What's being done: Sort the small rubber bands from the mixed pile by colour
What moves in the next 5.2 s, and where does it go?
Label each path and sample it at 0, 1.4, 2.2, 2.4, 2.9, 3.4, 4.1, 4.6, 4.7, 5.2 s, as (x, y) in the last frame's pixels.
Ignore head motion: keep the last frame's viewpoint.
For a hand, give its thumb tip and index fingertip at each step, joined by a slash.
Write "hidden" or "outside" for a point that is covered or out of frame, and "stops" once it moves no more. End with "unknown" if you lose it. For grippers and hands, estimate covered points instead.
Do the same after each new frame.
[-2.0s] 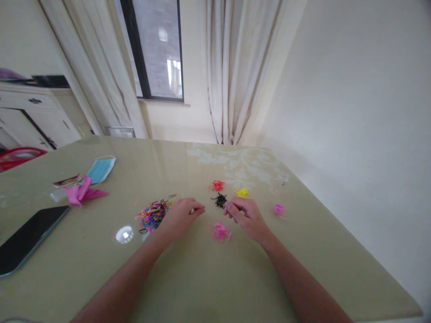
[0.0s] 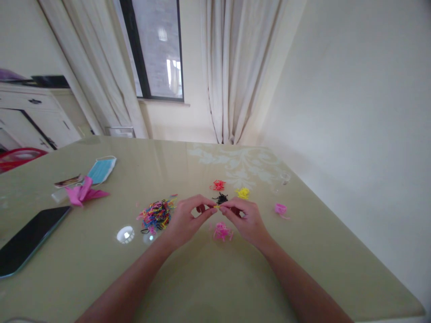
yellow rubber band: (216, 206) (245, 190) hidden hidden hidden hidden hidden hidden hidden hidden
red rubber band: hidden hidden (184, 191) (188, 189) (216, 208) (217, 206) (225, 192) (216, 183) hidden hidden
left hand: (215, 209)/(216, 208) (174, 197)/(175, 200) (181, 193)/(183, 194) (186, 190)/(187, 192) (214, 210)/(216, 209) (214, 206)/(216, 207) (200, 203)/(203, 201) (193, 204)/(196, 208) (192, 204)/(197, 206) (206, 197)/(206, 197)
right hand: (221, 207)/(219, 210) (247, 188)/(244, 190) (240, 190)/(235, 189) (235, 193)/(231, 192) (218, 210)/(216, 208) (221, 206)/(219, 211) (224, 191)/(223, 193) (218, 181)/(217, 185) (222, 185)/(219, 187) (212, 204)/(210, 202)

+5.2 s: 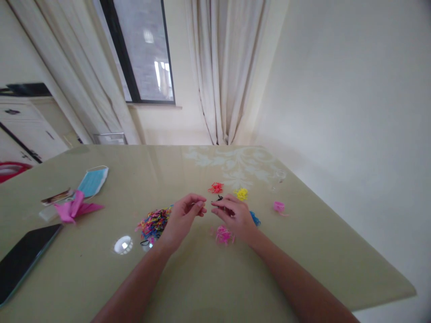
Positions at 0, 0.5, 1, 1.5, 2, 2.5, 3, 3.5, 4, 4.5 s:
yellow rubber band: (206, 205) (207, 213) (210, 207) (211, 208) (211, 208) (215, 209) (239, 189) hidden hidden hidden
left hand: (205, 201)/(205, 202) (209, 206)/(208, 206) (209, 207)/(210, 205) (210, 208)/(210, 205) (211, 207)/(210, 206) (194, 204)/(196, 195) (170, 209)/(175, 209) (183, 202)/(187, 203) (211, 210)/(210, 208) (212, 209)/(212, 209)
right hand: (212, 208)/(210, 206) (209, 215)/(207, 218) (213, 210)/(212, 214) (212, 210)/(211, 213) (214, 209)/(212, 212) (222, 209)/(218, 208) (241, 185)/(240, 187) (243, 187)/(241, 189) (212, 212)/(210, 208) (215, 209)/(212, 210)

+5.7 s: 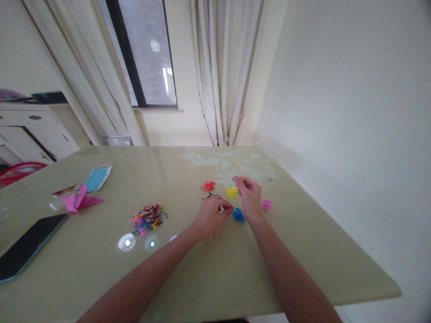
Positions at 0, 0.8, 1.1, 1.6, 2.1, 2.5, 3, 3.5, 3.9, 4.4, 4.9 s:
yellow rubber band: hidden hidden hidden hidden (198, 205) (201, 205) (201, 203) (202, 204) (215, 194) (237, 188) hidden
left hand: (232, 209)/(233, 211) (161, 204)/(160, 207) (166, 193)/(168, 196) (167, 194)/(170, 196) (199, 206)/(198, 203) (201, 207)/(202, 205) (199, 204)/(199, 204) (198, 203)/(200, 206) (191, 199)/(194, 200) (165, 205)/(167, 210) (164, 206)/(170, 206)
right hand: (235, 177)/(233, 181) (221, 186)/(220, 191) (217, 190)/(217, 195) (214, 192)/(214, 197) (199, 208)/(199, 206) (201, 205)/(201, 207) (203, 203)/(202, 204) (205, 204)/(204, 204) (216, 193)/(215, 193) (238, 186)/(236, 187) (234, 184)/(233, 186)

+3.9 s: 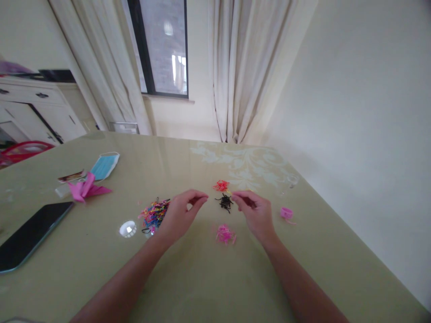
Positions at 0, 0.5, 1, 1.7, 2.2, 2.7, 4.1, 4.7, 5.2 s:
yellow rubber band: (231, 196) (251, 191) hidden hidden hidden hidden hidden hidden hidden
yellow rubber band: hidden hidden hidden hidden (220, 204) (218, 204) (218, 207) (248, 193) hidden
left hand: (205, 199)/(207, 200) (175, 201)/(176, 207) (173, 202)/(180, 203) (175, 201)/(182, 198) (216, 207)/(220, 209) (217, 205)/(217, 204) (216, 203)/(215, 208) (182, 198)/(180, 196) (180, 201)/(184, 201)
right hand: (233, 196)/(231, 196) (253, 189)/(250, 190) (250, 187)/(247, 188) (244, 190)/(240, 192) (221, 205)/(219, 206) (222, 208)/(218, 206) (223, 208)/(221, 212) (249, 189)/(247, 193) (251, 188)/(248, 189)

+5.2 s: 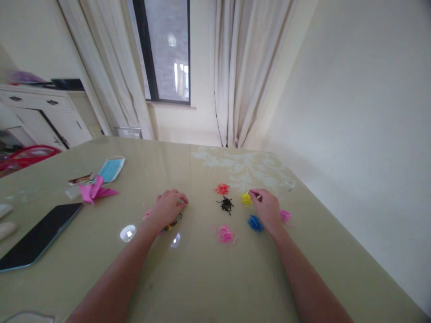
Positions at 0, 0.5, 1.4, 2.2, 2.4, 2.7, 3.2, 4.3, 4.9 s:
yellow rubber band: hidden (194, 203) (220, 207) (245, 194) (250, 192) hidden hidden hidden hidden
blue rubber band: hidden hidden hidden hidden hidden hidden (203, 197) (222, 211) (224, 210)
left hand: (183, 203)/(187, 204) (189, 202)/(192, 205) (218, 209)/(218, 209) (211, 206)/(215, 203) (188, 204)/(189, 203) (181, 203)/(182, 208) (201, 200)/(199, 203) (219, 211)/(220, 212) (222, 209)/(221, 208)
right hand: (251, 191)/(249, 192) (245, 190)/(243, 193) (222, 208)/(222, 211) (247, 192)/(247, 198) (251, 189)/(250, 192) (254, 193)/(253, 195) (246, 191)/(244, 193) (224, 211)/(221, 212) (227, 213)/(225, 215)

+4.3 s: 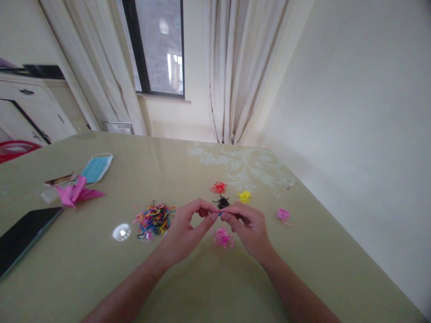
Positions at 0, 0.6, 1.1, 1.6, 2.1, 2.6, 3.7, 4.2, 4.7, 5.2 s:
blue rubber band: (220, 214) (221, 213) (221, 213) (246, 210) (258, 221) hidden hidden hidden hidden hidden
red rubber band: hidden hidden hidden hidden (181, 199) (215, 212) (220, 218) (227, 206) hidden hidden
left hand: (216, 214)/(217, 215) (219, 212)/(217, 211) (217, 211)/(217, 213) (166, 205)/(162, 210) (177, 199)/(177, 202) (212, 213)/(215, 214) (223, 220)/(218, 224) (191, 205)/(193, 204) (176, 203)/(181, 206) (189, 201)/(192, 201)
right hand: (222, 214)/(218, 214) (224, 216)/(222, 218) (224, 215)/(224, 214) (248, 209)/(249, 211) (260, 222)/(261, 223) (218, 219)/(219, 213) (222, 218)/(223, 221) (229, 205)/(228, 207) unknown

